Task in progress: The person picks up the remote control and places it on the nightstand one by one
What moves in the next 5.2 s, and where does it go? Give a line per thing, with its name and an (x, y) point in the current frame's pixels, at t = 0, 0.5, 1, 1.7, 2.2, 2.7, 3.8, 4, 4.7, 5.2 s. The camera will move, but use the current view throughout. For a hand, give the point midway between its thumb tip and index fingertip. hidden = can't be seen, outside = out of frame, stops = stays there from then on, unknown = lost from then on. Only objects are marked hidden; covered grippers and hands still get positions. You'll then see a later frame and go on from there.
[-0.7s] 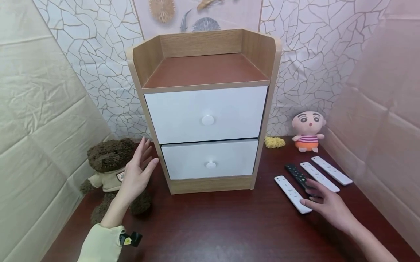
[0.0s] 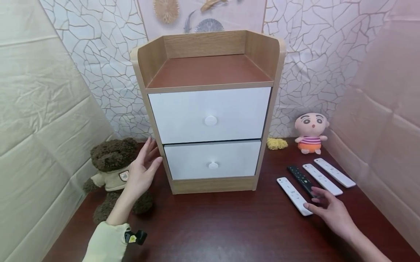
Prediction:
white remote control: (295, 196) (295, 196) (295, 195) (295, 194) (293, 193) (297, 193) (308, 175) (310, 172) (320, 155) (328, 143)
right hand: (310, 194) (308, 200) (306, 204) (307, 205) (306, 204) (311, 203) (324, 186) (327, 182) (339, 168) (349, 158)

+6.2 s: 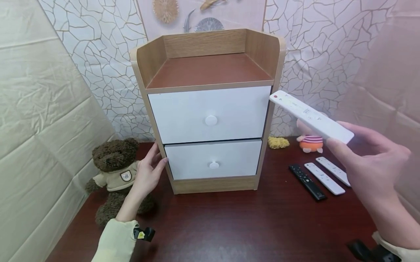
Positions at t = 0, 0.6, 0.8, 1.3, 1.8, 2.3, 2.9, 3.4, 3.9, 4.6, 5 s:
white remote control: (311, 116) (283, 97) (273, 92) (257, 80) (237, 79) (223, 72) (209, 73) (201, 72) (196, 69) (186, 69) (179, 70)
right hand: (335, 133) (307, 111) (297, 104) (276, 88) (253, 84) (237, 76) (221, 78) (211, 76) (204, 75) (191, 78) (185, 82)

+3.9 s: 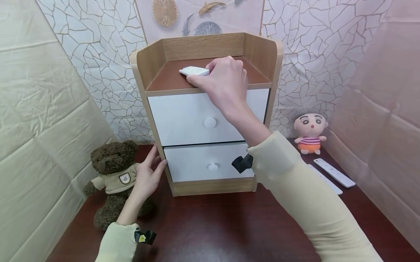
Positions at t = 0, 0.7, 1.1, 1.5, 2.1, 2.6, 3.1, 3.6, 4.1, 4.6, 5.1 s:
white remote control: (195, 72) (185, 72) (178, 73) (175, 73) (170, 72) stops
right hand: (203, 77) (190, 81) (184, 84) (181, 84) (177, 82) (177, 81) (184, 73) (215, 81) (264, 122) (305, 149) (324, 164)

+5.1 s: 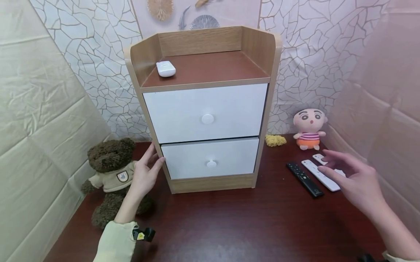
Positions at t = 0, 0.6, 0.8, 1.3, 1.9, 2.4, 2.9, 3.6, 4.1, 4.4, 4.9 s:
black remote control: (304, 179) (304, 179) (304, 179) (304, 179) (304, 179) (305, 179) (305, 179) (305, 179) (307, 178) (308, 177) (317, 166)
right hand: (323, 160) (326, 173) (325, 178) (324, 182) (319, 185) (316, 188) (315, 190) (317, 190) (320, 187) (322, 185) (331, 176)

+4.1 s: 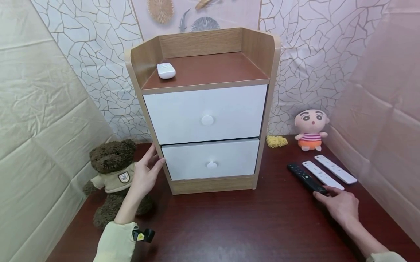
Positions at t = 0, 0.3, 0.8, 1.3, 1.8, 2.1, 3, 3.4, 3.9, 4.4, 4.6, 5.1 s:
black remote control: (307, 179) (309, 178) (318, 167) (322, 156) (327, 152) (335, 145) (332, 131) (326, 128) (312, 122) (302, 107) (297, 103) (276, 87)
right hand: (322, 189) (324, 187) (333, 177) (336, 168) (346, 162) (356, 157) (357, 147) (353, 145) (341, 139) (329, 126) (326, 120) (304, 100)

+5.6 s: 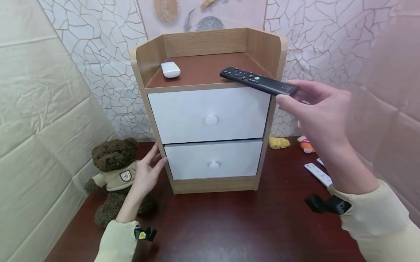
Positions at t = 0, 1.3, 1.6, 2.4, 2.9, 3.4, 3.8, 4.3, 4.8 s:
black remote control: (259, 82) (224, 73) (221, 70) (211, 66) (203, 67) (195, 66) (194, 66) (191, 67) (188, 68)
right hand: (284, 90) (239, 76) (234, 71) (220, 69) (211, 70) (204, 71) (203, 71) (200, 71) (200, 70)

